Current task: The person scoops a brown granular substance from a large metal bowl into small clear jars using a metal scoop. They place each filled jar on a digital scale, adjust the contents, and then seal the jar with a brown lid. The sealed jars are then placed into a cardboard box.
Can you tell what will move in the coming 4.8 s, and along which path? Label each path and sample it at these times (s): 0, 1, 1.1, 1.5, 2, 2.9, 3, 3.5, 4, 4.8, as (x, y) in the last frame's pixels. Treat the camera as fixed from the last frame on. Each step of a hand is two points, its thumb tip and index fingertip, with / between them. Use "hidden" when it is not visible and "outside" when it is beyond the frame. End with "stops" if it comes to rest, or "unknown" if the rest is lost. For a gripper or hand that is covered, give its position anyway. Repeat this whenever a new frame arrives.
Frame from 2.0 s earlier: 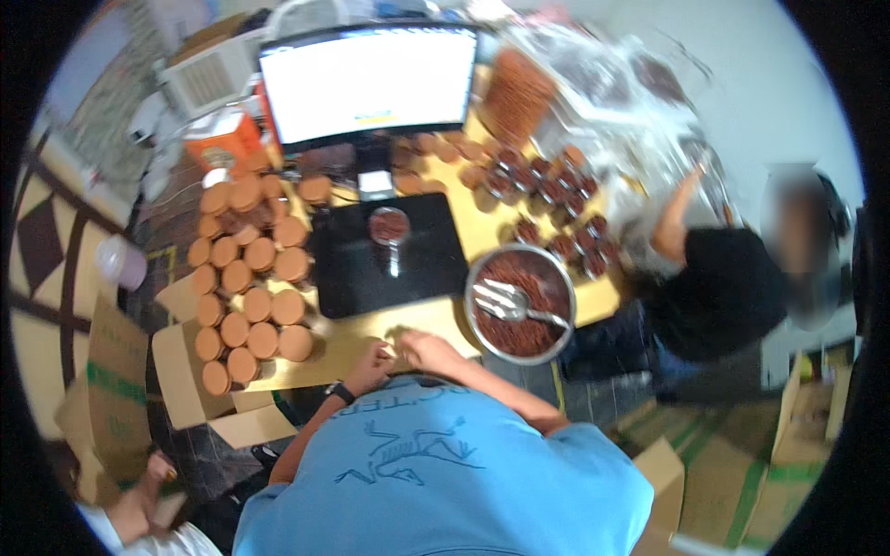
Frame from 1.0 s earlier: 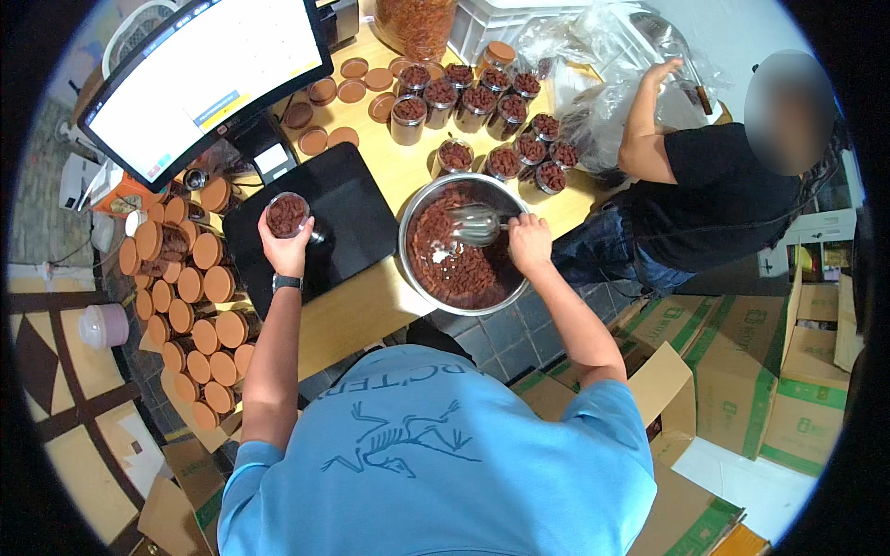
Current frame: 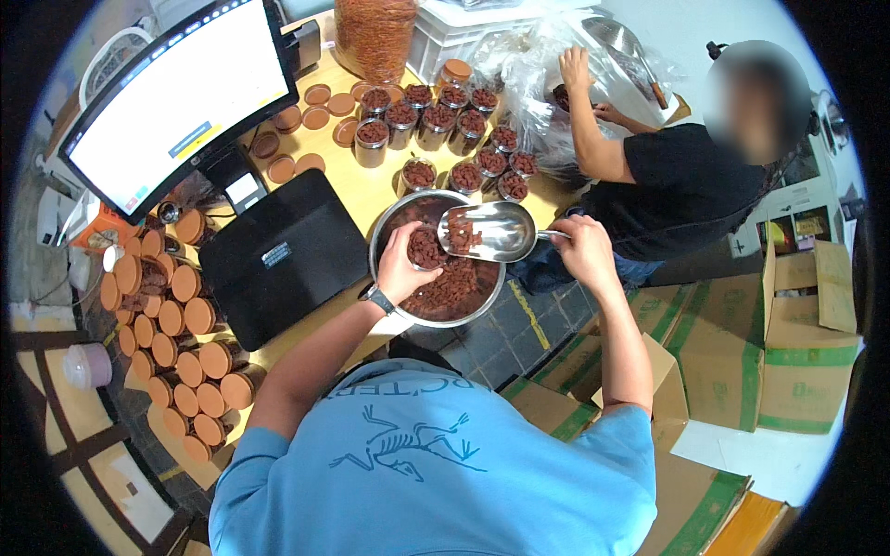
clear jar of brown pieces: (427, 249) (426, 248) (425, 249) (428, 250) (423, 243) (266, 253) stops
metal scoop: (494, 232) (496, 247) (492, 249) (484, 244) (500, 240) (421, 260) stops
left hand: (438, 269)/(419, 223) (438, 272)/(426, 223) (439, 272)/(427, 223) (445, 269)/(433, 227) (431, 265)/(422, 219) (291, 262)/(247, 230) (288, 261)/(243, 232) (279, 277)/(232, 261) (345, 361)/(339, 351) (339, 366)/(334, 358)
right hand: (554, 237)/(554, 233) (549, 258)/(549, 251) (548, 259)/(548, 251) (545, 252)/(544, 243) (543, 259)/(545, 254) (296, 229)/(294, 223) (283, 230)/(284, 227) (325, 223)/(330, 222) (444, 259)/(454, 259) (258, 241)/(259, 231)

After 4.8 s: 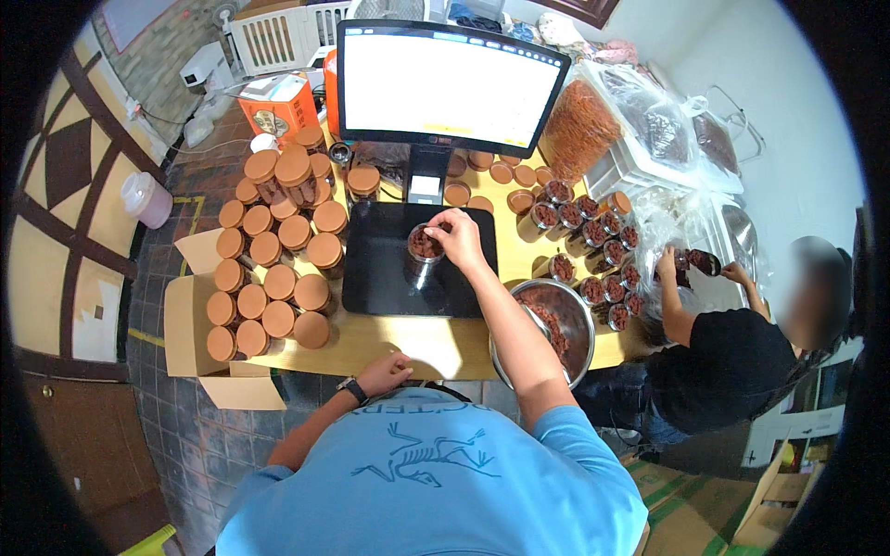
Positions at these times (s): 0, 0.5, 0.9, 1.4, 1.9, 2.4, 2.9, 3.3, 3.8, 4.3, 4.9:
left hand: (410, 372)/(407, 363) (405, 367)/(403, 358) (416, 370)/(407, 376) (404, 313)/(404, 301) (404, 324)/(401, 303) (397, 335)/(391, 317) (387, 312)/(380, 294) (388, 299)/(381, 283) (408, 332)/(401, 314) (394, 329)/(391, 309) (395, 336)/(393, 318)
right hand: (429, 234)/(436, 227) (458, 272)/(457, 268) (437, 362)/(438, 355) (500, 351)/(501, 339) (513, 305)/(518, 308) (523, 301)/(534, 304) (420, 233)/(424, 225) (472, 261)/(473, 253) (453, 368)/(453, 358) (470, 358)/(472, 347) (523, 321)/(525, 321)

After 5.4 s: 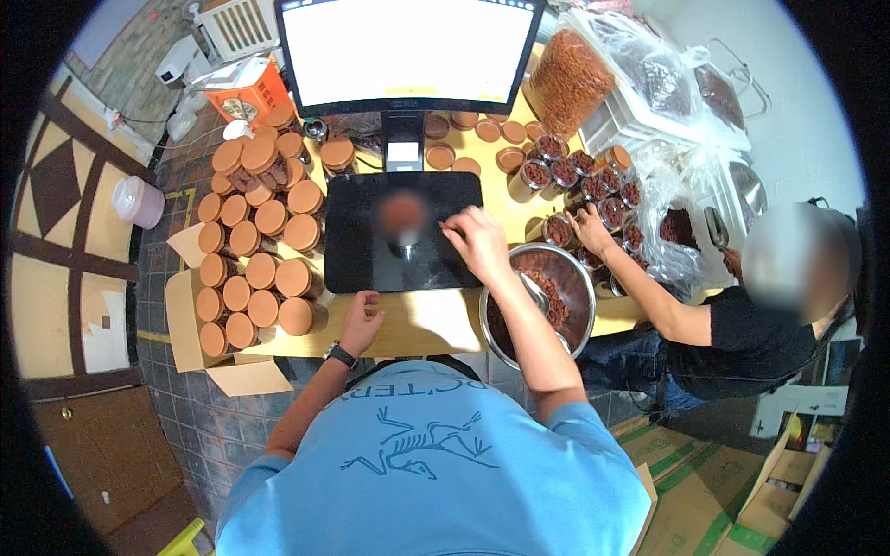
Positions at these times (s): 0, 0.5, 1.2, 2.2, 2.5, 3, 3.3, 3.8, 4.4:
clear jar of brown pieces: (402, 221) (402, 221) (402, 221) (402, 217) (401, 289) (394, 332) (397, 329) (401, 328) (406, 294)
left hand: (382, 312)/(376, 295) (366, 317)/(359, 300) (401, 344)/(400, 335) (425, 227)/(415, 203) (417, 299)/(412, 272) (406, 340)/(404, 316) (407, 338)/(404, 313) (410, 335)/(408, 314) (420, 304)/(418, 276)
right hand: (449, 235)/(454, 229) (428, 239)/(430, 234) (419, 343)/(420, 339) (442, 346)/(441, 338) (437, 343)/(434, 337) (437, 344)/(437, 338) (427, 332)/(428, 320) (437, 345)/(437, 334) (450, 345)/(451, 338)

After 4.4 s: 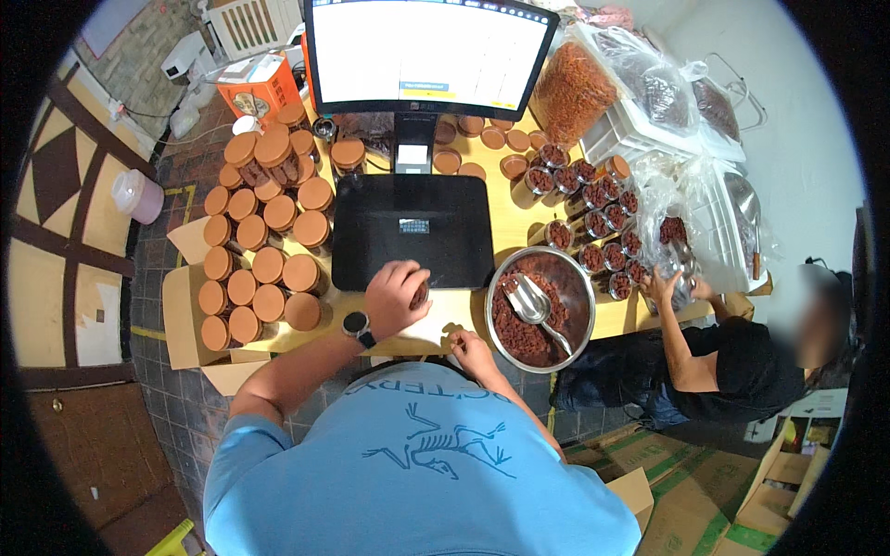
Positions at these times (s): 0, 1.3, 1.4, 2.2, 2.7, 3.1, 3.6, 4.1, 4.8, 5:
clear jar of brown pieces: (414, 292) (414, 224) (414, 224) (414, 224) (407, 233) (409, 229) (418, 259) (405, 328) (393, 347) (394, 338)
brown jar lid: (446, 160) (446, 160) (446, 160) (446, 160) (442, 157) (460, 140) (497, 271) (399, 368) (378, 352) (383, 337)
left hand: (428, 302)/(427, 274) (397, 350)/(387, 341) (400, 350)/(391, 339) (409, 328)/(403, 305) (426, 258)/(384, 224) (432, 246)/(392, 214) (434, 279)/(404, 238) (427, 346)/(396, 300) (416, 346)/(390, 315) (413, 344)/(393, 317)
right hand: (453, 345)/(455, 338) (434, 346)/(433, 339) (434, 346)/(434, 339) (472, 272)/(477, 278) (444, 177)/(451, 149) (453, 158)/(462, 140) (484, 294)/(508, 236) (420, 360)/(404, 304) (393, 356)/(376, 326) (397, 353)/(382, 326)

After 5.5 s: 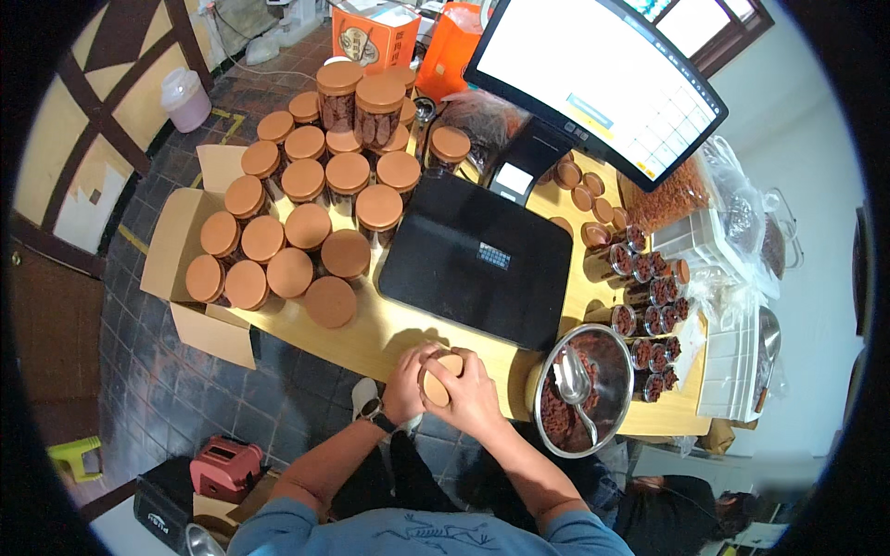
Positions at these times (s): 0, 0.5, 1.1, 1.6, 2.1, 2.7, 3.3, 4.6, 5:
clear jar of brown pieces: (432, 381) (431, 369) (458, 393) (505, 259) stops
brown jar lid: (442, 378) (441, 366) (486, 402) (549, 463) (500, 439) (479, 432) (461, 364) (470, 374) (470, 374)
left hand: (447, 380)/(440, 343) (446, 379)/(438, 344) (468, 411)/(461, 352) (500, 284)/(489, 232) (423, 417)/(420, 410) (405, 426)/(402, 412) (387, 427)/(389, 410) (417, 399)/(411, 384) (406, 398)/(400, 382)
right hand: (431, 388)/(425, 351) (429, 387)/(428, 351) (462, 420)/(481, 375) (525, 463)/(553, 440) (480, 442)/(506, 418) (459, 439)/(486, 409) (438, 371)/(475, 346) (558, 351)/(562, 350) (533, 253)/(540, 254)

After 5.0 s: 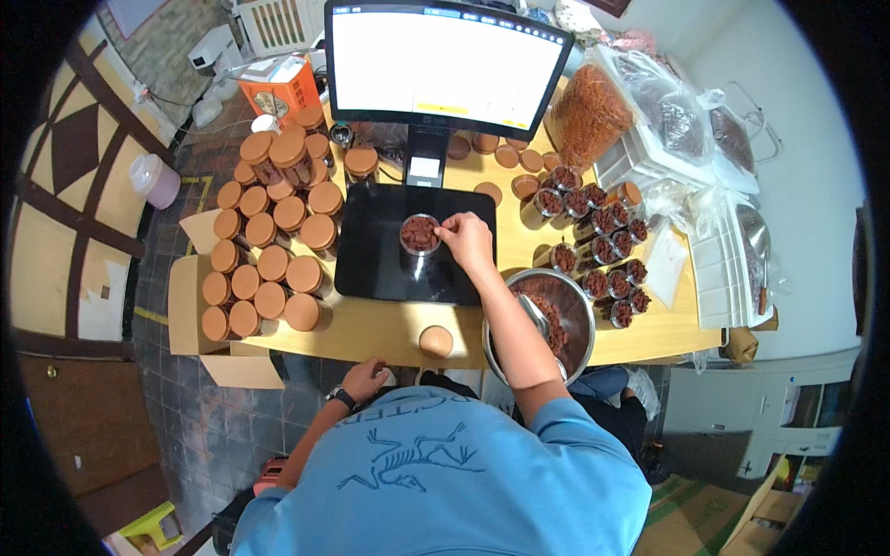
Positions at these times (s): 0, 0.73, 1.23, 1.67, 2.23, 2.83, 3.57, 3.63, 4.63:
clear jar of brown pieces: (419, 240) (419, 240) (419, 240) (421, 238) (380, 298) (317, 379) (286, 419) (288, 420) (328, 363)
brown jar lid: (435, 341) (434, 342) (433, 338) (464, 238) (405, 288) (370, 344) (350, 402) (350, 407) (366, 340)
left hand: (389, 374)/(383, 362) (386, 380)/(381, 368) (406, 315)/(383, 269) (438, 262)/(408, 219) (422, 310)/(392, 263) (318, 322)/(359, 327) (298, 336)/(332, 345) (303, 338)/(336, 347) (351, 382)/(329, 339)
right hand: (441, 231)/(449, 229) (432, 369)/(440, 336) (419, 350)/(443, 319) (473, 222)/(462, 210) (400, 312)/(389, 262) (376, 381)/(351, 340) (353, 421)/(332, 389) (353, 419)/(331, 390) (351, 359)/(358, 325)

